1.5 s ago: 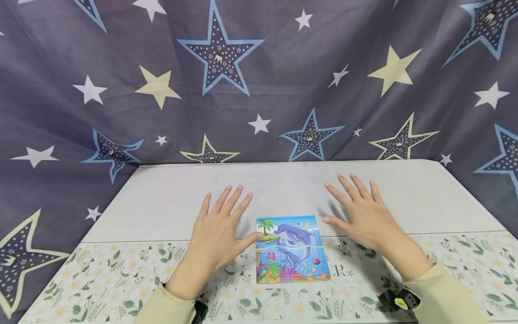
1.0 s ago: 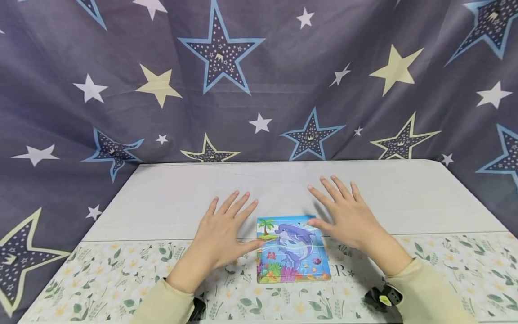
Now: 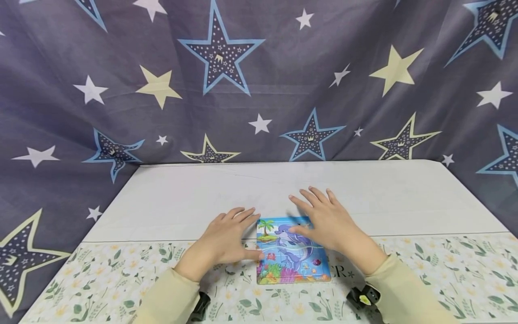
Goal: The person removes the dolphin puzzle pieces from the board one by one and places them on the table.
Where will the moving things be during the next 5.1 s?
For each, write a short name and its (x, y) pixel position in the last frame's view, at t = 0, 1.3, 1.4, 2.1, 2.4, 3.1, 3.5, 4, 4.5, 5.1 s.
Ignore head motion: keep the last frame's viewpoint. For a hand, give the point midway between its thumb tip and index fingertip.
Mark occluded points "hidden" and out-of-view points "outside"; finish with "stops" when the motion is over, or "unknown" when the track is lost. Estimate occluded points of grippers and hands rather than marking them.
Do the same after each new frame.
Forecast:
right hand: (284, 212) (269, 229) (268, 229) (265, 232) (265, 231) (264, 230) (265, 224) (265, 224) (265, 224) (261, 226)

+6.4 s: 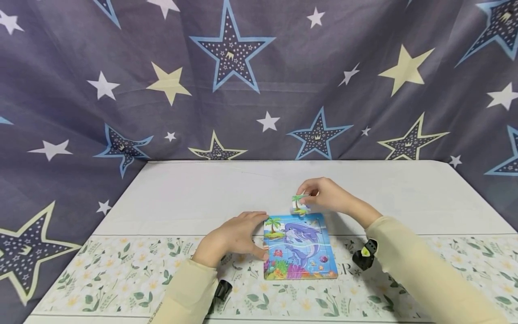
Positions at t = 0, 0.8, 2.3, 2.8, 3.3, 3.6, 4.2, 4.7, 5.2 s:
palm tree puzzle piece: (300, 203) (327, 189) stops
right hand: (293, 198) (320, 183) (325, 182) (324, 178) (316, 179) (309, 187) (299, 202) (290, 216) (287, 223)

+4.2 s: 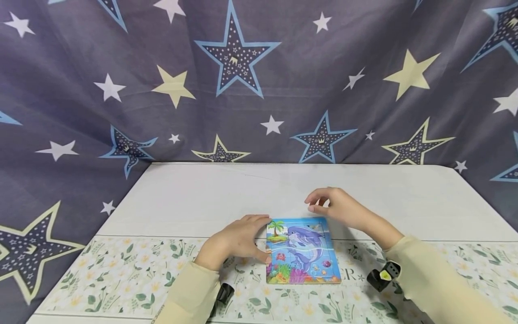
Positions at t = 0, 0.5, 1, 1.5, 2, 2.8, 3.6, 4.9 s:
dolphin head puzzle piece: (296, 229) (296, 229) (296, 229) (296, 228) (296, 228) (294, 229) (301, 229) (334, 211)
right hand: (302, 206) (293, 220) (289, 227) (290, 229) (289, 231) (288, 229) (290, 222) (326, 207)

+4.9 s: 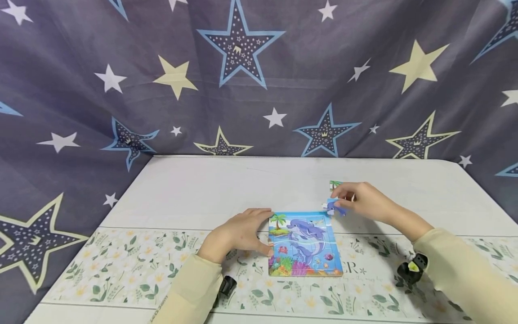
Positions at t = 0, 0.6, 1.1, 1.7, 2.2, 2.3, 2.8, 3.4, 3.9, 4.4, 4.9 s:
dolphin head puzzle piece: (336, 206) (349, 188) (358, 185) stops
right hand: (328, 201) (342, 184) (350, 179) (351, 181) (351, 183) (351, 183) (344, 184) (328, 199) (315, 212) (309, 220) (306, 224)

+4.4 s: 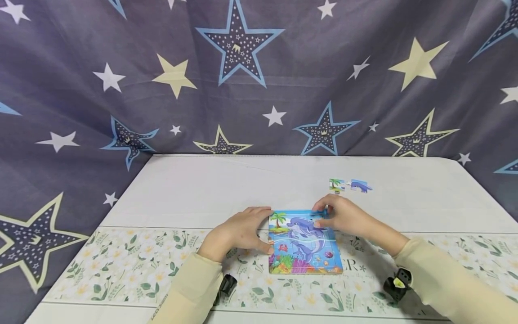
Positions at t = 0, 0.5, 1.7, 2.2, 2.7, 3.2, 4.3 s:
sky and dolphin back puzzle piece: (318, 221) (318, 221) (319, 223) (328, 218) (348, 210) (365, 202) (380, 186)
right hand: (308, 218) (305, 222) (309, 221) (318, 213) (337, 205) (353, 196) (370, 179)

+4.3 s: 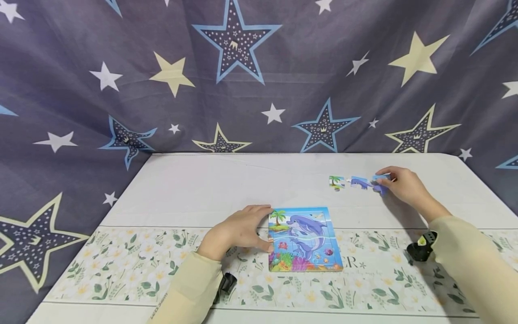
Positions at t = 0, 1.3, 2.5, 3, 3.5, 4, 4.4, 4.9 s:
right hand: (370, 177) (373, 178) (339, 188) (313, 198) (290, 213) (279, 228) (276, 234) (275, 235)

